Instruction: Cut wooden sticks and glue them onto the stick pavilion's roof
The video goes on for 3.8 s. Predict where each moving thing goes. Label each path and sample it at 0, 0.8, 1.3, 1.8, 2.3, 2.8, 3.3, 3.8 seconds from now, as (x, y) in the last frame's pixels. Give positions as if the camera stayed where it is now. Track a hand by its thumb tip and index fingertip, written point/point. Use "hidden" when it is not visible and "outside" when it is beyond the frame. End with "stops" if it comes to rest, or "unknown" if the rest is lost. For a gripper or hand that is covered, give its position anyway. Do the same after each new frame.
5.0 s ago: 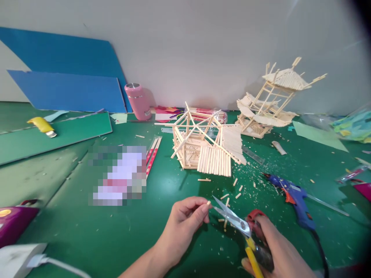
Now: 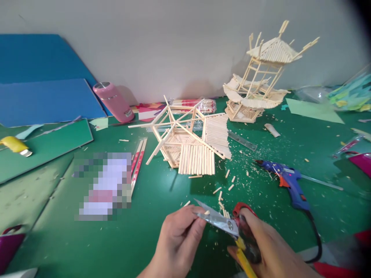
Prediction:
red and yellow handled scissors: (236, 230) (235, 234) (236, 238) (235, 235) (237, 237) (243, 238) (247, 229) (230, 244)
short wooden stick: (206, 213) (205, 214) (206, 223) (206, 222) (207, 226) (216, 219) (221, 229) (229, 243)
left hand: (207, 220)/(215, 227) (205, 220)/(215, 232) (205, 229)/(214, 241) (204, 228)/(218, 233) (205, 230)/(216, 245) (215, 224)/(227, 242) (238, 204)/(244, 240) (222, 247)/(258, 264)
right hand: (241, 248)/(237, 230) (244, 257)/(233, 228) (246, 259)/(234, 227) (233, 257)/(233, 234) (236, 262)/(234, 235) (236, 255)/(233, 237) (230, 248)/(224, 218) (249, 245)/(236, 212)

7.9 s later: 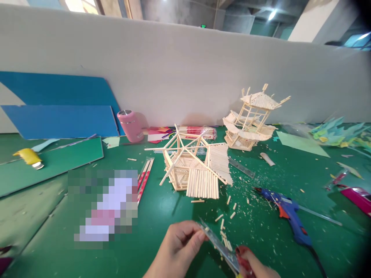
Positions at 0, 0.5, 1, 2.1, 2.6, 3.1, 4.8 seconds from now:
red and yellow handled scissors: hidden (239, 270) hidden (234, 270) (236, 274) hidden outside
short wooden stick: (206, 230) (205, 236) (200, 238) (203, 229) (204, 228) (204, 225) (211, 243)
left hand: (208, 231)/(208, 252) (203, 237)/(211, 255) (202, 229)/(206, 243) (202, 231)/(205, 252) (203, 227)/(207, 249) (203, 231)/(208, 247) (213, 241)/(219, 266)

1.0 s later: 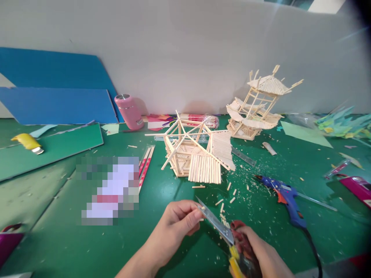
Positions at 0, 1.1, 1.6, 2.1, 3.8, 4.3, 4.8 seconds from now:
red and yellow handled scissors: hidden (231, 247) (233, 250) hidden (239, 258) (242, 267) (242, 269)
short wooden stick: (201, 219) (204, 211) (205, 210) (205, 208) (212, 224) (213, 227) (209, 225)
left hand: (203, 211)/(206, 224) (203, 213)/(205, 232) (204, 209)/(208, 229) (204, 213)/(208, 228) (214, 222)/(219, 244) (213, 234)/(212, 261) (209, 229)/(210, 252)

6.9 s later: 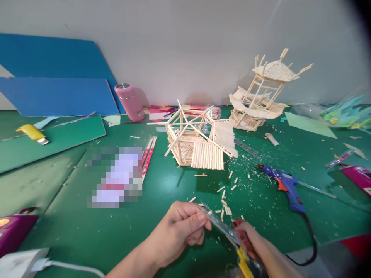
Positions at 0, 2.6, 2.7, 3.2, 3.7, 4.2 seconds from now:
red and yellow handled scissors: (238, 242) hidden (249, 214) (249, 188) (255, 178) (255, 178)
short wooden stick: (209, 213) (215, 227) (213, 219) (210, 200) (234, 195) (236, 186)
left hand: (207, 215)/(212, 232) (215, 226)/(221, 244) (215, 219)/(221, 237) (212, 200)/(211, 205) (236, 197)/(231, 207) (240, 180)/(233, 190)

